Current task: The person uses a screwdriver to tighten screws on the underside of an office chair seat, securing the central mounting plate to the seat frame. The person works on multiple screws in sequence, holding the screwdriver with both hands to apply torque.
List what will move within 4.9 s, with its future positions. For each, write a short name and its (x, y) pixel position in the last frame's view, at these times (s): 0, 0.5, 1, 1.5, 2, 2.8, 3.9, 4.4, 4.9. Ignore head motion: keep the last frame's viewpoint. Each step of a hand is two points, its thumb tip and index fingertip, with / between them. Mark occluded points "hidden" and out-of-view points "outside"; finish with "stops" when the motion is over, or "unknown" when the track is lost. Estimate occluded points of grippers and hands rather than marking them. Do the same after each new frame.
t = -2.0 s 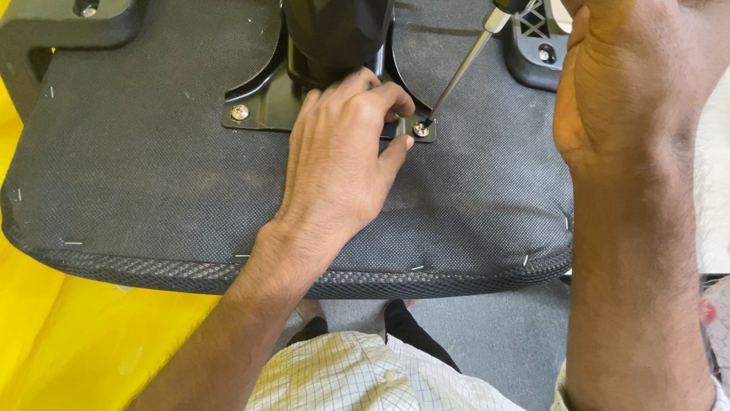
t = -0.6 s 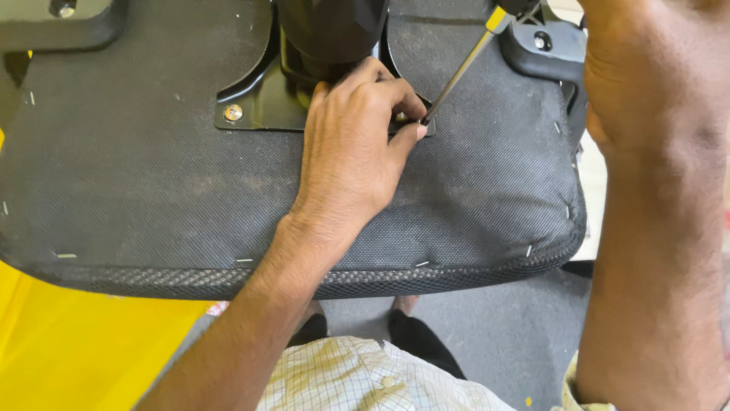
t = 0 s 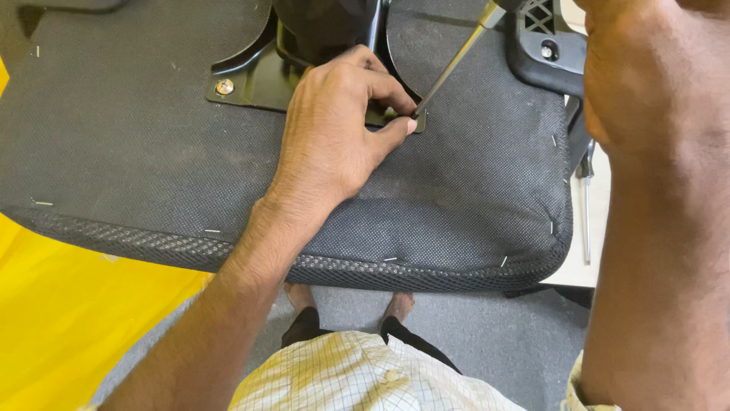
black-handled screwdriver: (494, 13) (503, 14) (492, 8) (510, 5) outside (539, 6) outside outside outside
left hand: (418, 126)/(409, 111) (419, 130)/(414, 112) (419, 130)/(413, 111) (421, 133)/(415, 112) (430, 138)/(419, 120) (430, 139)/(421, 121) (435, 142)/(424, 126) stops
right hand: outside/(587, 41) outside/(584, 42) outside/(580, 23) outside outside outside outside outside outside

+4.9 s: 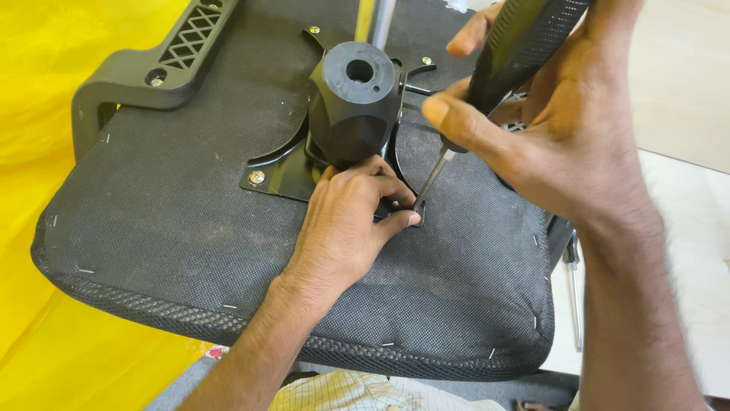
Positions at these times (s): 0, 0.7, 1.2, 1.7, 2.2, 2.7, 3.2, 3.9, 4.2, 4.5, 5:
black-handled screwdriver: (474, 105) (478, 104) (481, 117) (480, 120) (490, 114) (486, 105) (489, 104) (508, 123) (495, 119) (478, 122) (494, 119)
right hand: (458, 105)/(545, 0) (474, 116)/(524, 42) (481, 109)/(571, 14) (475, 107)/(580, 6) (488, 121)/(551, 19) (473, 95)/outside (481, 115)/outside (646, 14)/(584, 56) outside/(583, 51) outside/(572, 44) outside/(550, 49)

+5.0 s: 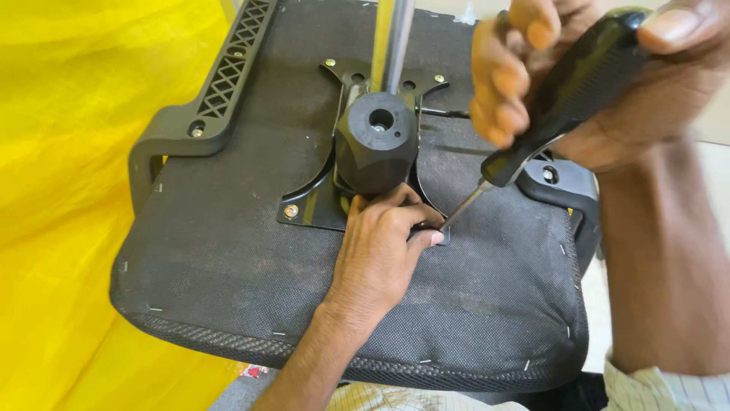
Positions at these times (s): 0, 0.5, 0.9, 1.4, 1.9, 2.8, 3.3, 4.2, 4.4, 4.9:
black-handled screwdriver: (522, 146) (501, 145) (482, 158) (499, 157) (516, 159) (473, 150) (491, 151) (495, 146) (499, 143) (496, 138)
right hand: (651, 20)/(576, 74) (724, 8)/(581, 94) outside/(541, 85) (667, 67)/(572, 122) (658, 28)/(574, 121) (509, 93)/(522, 29) (523, 118)/(560, 34) (494, 94)/(547, 20) (499, 111)/(543, 47) (496, 120)/(532, 57)

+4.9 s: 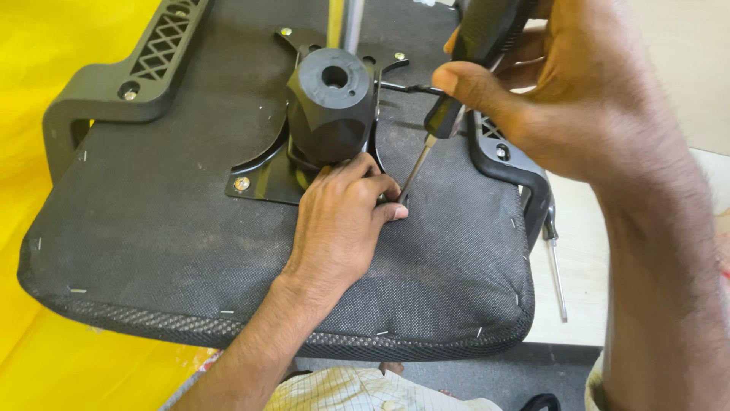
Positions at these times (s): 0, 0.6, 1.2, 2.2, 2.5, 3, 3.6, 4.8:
black-handled screwdriver: (453, 100) (426, 117) (435, 107) (433, 103) (432, 115) (435, 110) (439, 115) (463, 112)
right hand: (453, 82)/(487, 15) (420, 95)/(440, 8) outside/(471, 28) outside/(504, 79) (558, 26)/(481, 74) (557, 23)/(506, 57) (453, 48)/(477, 28) (481, 88)/(511, 46)

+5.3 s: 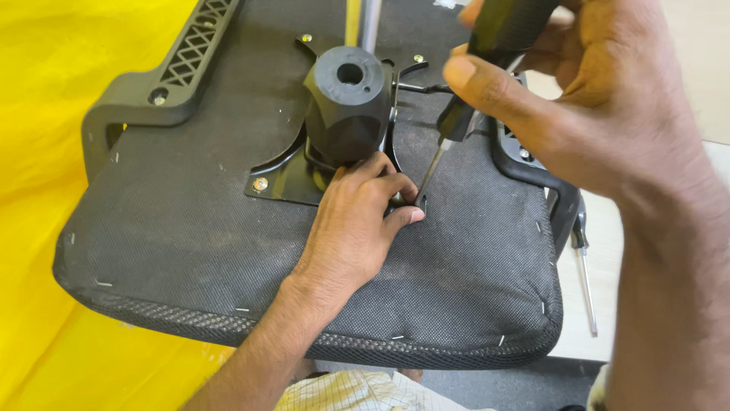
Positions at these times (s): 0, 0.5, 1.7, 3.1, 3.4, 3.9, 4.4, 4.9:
black-handled screwdriver: (463, 106) (451, 111) (472, 98) (486, 103) (487, 98) (474, 97) (476, 99) (465, 103)
right hand: (466, 72)/(497, 3) (479, 97)/(483, 25) (512, 90)/(494, 42) (516, 71)/(532, 34) (517, 61)/(536, 36) (491, 51)/(527, 5) (538, 53)/(530, 33) (495, 56)/outside

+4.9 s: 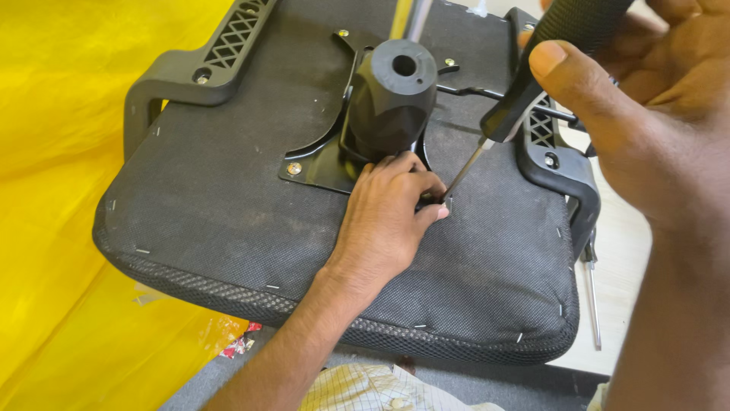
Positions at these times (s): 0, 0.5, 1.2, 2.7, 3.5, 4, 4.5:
black-handled screwdriver: (514, 105) (520, 108) (524, 106) (525, 131) (490, 130) (480, 112) (504, 102)
left hand: (449, 217)/(441, 200) (453, 218)/(444, 197) (455, 217)/(443, 202) (450, 217)/(442, 196) (443, 207)/(433, 191) (447, 209)/(437, 188) (457, 201)/(438, 192)
right hand: (551, 61)/(579, 8) (542, 72)/outside (556, 69)/outside (540, 112)/(617, 30) (503, 138)/(559, 82) (469, 131)/(512, 82) (454, 141)/(502, 79)

